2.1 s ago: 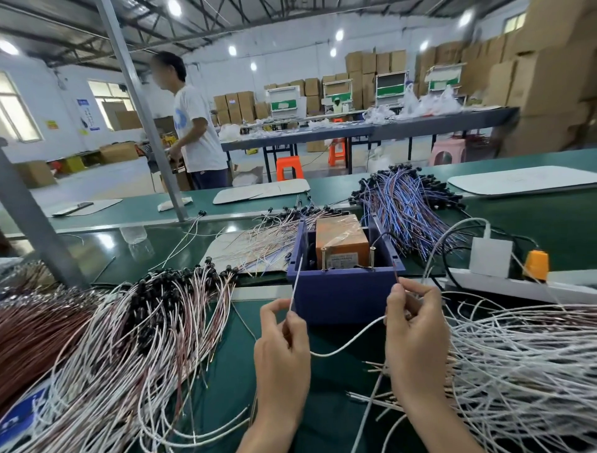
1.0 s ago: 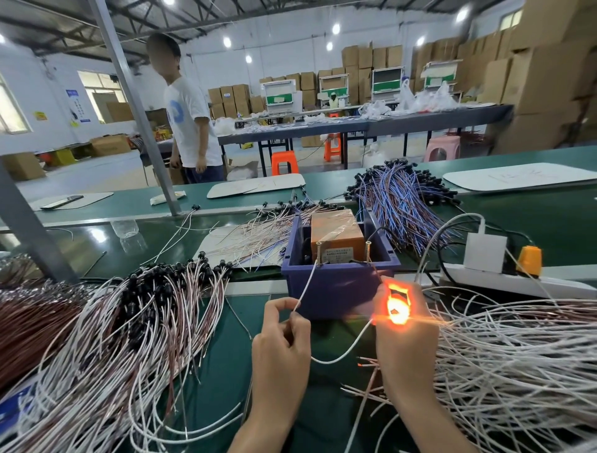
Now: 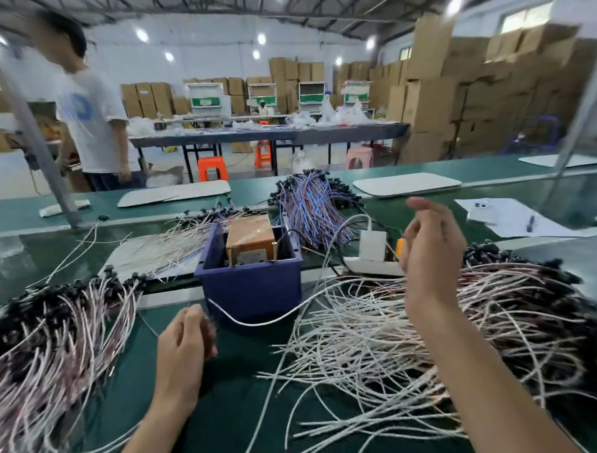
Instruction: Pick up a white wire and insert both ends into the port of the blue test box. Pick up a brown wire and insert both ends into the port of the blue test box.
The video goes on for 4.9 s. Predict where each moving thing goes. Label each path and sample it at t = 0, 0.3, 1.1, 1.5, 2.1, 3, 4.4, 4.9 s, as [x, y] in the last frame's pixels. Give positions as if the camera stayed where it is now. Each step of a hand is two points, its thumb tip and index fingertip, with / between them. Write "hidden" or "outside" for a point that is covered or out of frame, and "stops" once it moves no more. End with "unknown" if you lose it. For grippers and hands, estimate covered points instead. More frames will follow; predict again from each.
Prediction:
white and brown wire with indicator lamp: [322, 291] [478, 281] hidden hidden hidden hidden hidden hidden
white and brown wire with indicator lamp: hidden hidden hidden hidden hidden [127, 369] [236, 281] [259, 320]
left hand: [196, 306]/[208, 329] [202, 308]/[213, 332] [206, 309]/[220, 331] [164, 293]/[180, 292] [93, 301]/[93, 292] [219, 307]/[213, 307] [183, 254]/[191, 261] [191, 294]/[204, 324]
right hand: [417, 218]/[404, 206] [511, 199]/[491, 195] [248, 296]/[237, 292] [236, 324]/[221, 333] [239, 321]/[224, 328] [259, 273]/[231, 274] [259, 293]/[250, 291] [286, 286]/[276, 280]

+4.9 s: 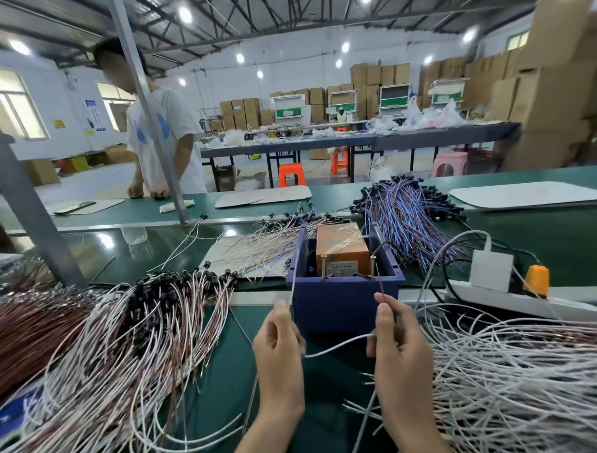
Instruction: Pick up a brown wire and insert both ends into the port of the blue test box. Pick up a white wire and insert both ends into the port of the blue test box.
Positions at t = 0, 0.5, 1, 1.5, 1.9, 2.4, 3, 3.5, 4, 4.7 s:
white and brown wire with indicator lamp: [350, 341] [349, 345] [352, 348] [350, 344] [344, 334] outside hidden hidden hidden hidden
left hand: [280, 300]/[291, 334] [288, 316]/[293, 349] [295, 320]/[298, 355] [286, 316]/[298, 351] [246, 309]/[266, 325] [279, 305]/[282, 318] [296, 311]/[305, 328] [189, 287]/[192, 296] [213, 294]/[212, 306] [295, 349]/[295, 345]
right hand: [385, 308]/[371, 298] [384, 301]/[382, 299] [384, 302]/[381, 299] [383, 299]/[380, 298] [384, 295]/[363, 294] outside [452, 282]/[443, 263] [293, 339]/[281, 345] [305, 333]/[288, 337] [387, 275]/[365, 278]

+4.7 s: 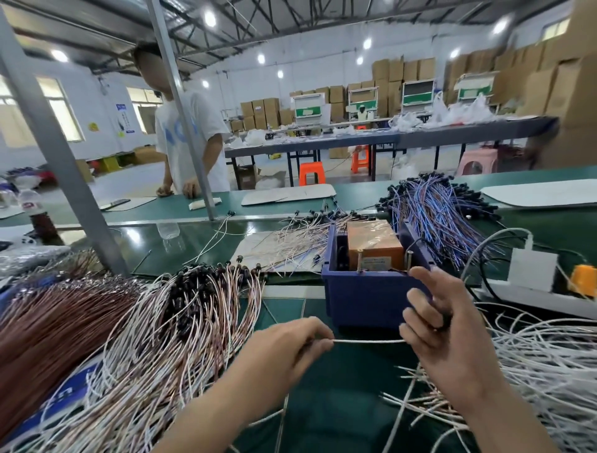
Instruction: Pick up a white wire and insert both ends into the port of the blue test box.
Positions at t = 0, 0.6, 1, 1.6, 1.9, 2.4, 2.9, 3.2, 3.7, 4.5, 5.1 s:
white and brown wire with indicator lamp: [350, 341] [347, 294] [351, 284] [371, 294] [381, 320] [389, 323] [385, 324] [386, 323] [385, 323] [436, 308] outside
left hand: [334, 339]/[333, 336] [344, 285]/[342, 278] [296, 255]/[304, 263] [315, 279]/[325, 288] [332, 301]/[333, 338] [339, 304]/[343, 337] [338, 302]/[344, 332] [342, 306]/[345, 335] [344, 305]/[348, 335] [298, 301]/[323, 322] [302, 304]/[327, 312]
right hand: [428, 270]/[405, 272] [357, 305]/[344, 293] [372, 302]/[361, 296] [404, 290]/[386, 289] [421, 296]/[403, 293] [431, 294]/[417, 295] [423, 292]/[411, 298] [421, 292]/[409, 298] [420, 292]/[407, 298] outside outside

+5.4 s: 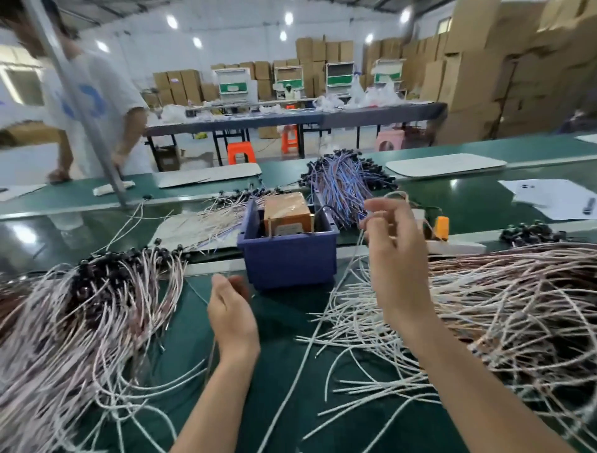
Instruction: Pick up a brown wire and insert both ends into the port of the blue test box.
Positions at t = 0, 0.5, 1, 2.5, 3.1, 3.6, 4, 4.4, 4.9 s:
white and brown wire with indicator lamp: hidden hidden hidden [202, 334] [258, 287] [203, 281] [251, 267] [259, 273] [282, 261]
left hand: [214, 274]/[244, 284] [217, 273]/[245, 281] [160, 253]/[161, 265] [296, 296]/[298, 286] [234, 285]/[239, 283] [253, 294]/[253, 291] [184, 271]/[182, 262] [204, 277]/[206, 283] [235, 248]/[247, 245]
right hand: [373, 217]/[362, 207] [252, 288]/[240, 289] [276, 276]/[260, 272] [299, 249]/[297, 288] [336, 238]/[322, 246] [258, 287]/[244, 278] [274, 272]/[262, 277] [280, 267]/[270, 265] [301, 257]/[291, 249]

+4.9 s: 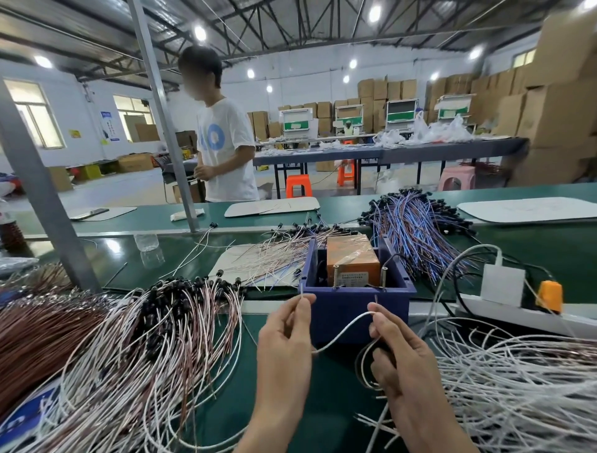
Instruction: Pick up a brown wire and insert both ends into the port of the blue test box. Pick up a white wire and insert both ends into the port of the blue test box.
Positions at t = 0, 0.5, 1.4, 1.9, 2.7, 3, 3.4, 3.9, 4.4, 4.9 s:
white and brown wire with indicator lamp: [354, 320] [369, 329] [376, 337] [373, 340] [368, 340] [420, 321] outside hidden hidden hidden
left hand: [302, 299]/[316, 297] [319, 307]/[322, 312] [332, 306]/[330, 305] [335, 308]/[332, 309] [281, 309]/[282, 311] [281, 312]/[279, 311] [283, 311]/[285, 313] [300, 299]/[306, 315] [242, 315]/[242, 319] [234, 300]/[232, 307]
right hand: [378, 319]/[365, 306] [395, 301]/[386, 291] [395, 294]/[394, 295] [387, 295]/[384, 298] [404, 309]/[388, 307] [555, 270]/[528, 273] outside outside/[591, 272] [258, 412]/[253, 367] [243, 441]/[240, 393]

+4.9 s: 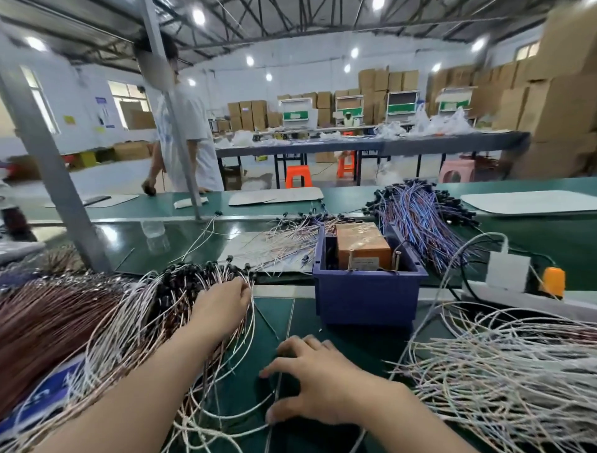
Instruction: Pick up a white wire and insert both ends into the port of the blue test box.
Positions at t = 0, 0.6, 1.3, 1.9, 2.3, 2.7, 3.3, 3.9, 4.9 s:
white and brown wire with indicator lamp: hidden hidden [294, 379] [322, 329] [336, 321] [356, 315] [385, 294] [369, 307] [384, 344]
left hand: [247, 284]/[245, 290] [243, 282]/[238, 301] [301, 366]/[294, 372] [328, 279]/[329, 272] [316, 328]/[320, 330] [347, 287]/[356, 280] [334, 267]/[332, 253] [347, 258]/[364, 262] [317, 302]/[332, 336]
right hand: [264, 412]/[257, 369] [303, 332]/[292, 330] [287, 306]/[277, 316] [368, 217]/[350, 212] [447, 262]/[443, 251] [413, 299]/[397, 290] [386, 314]/[365, 314] [371, 333]/[353, 327] [413, 290]/[413, 292]

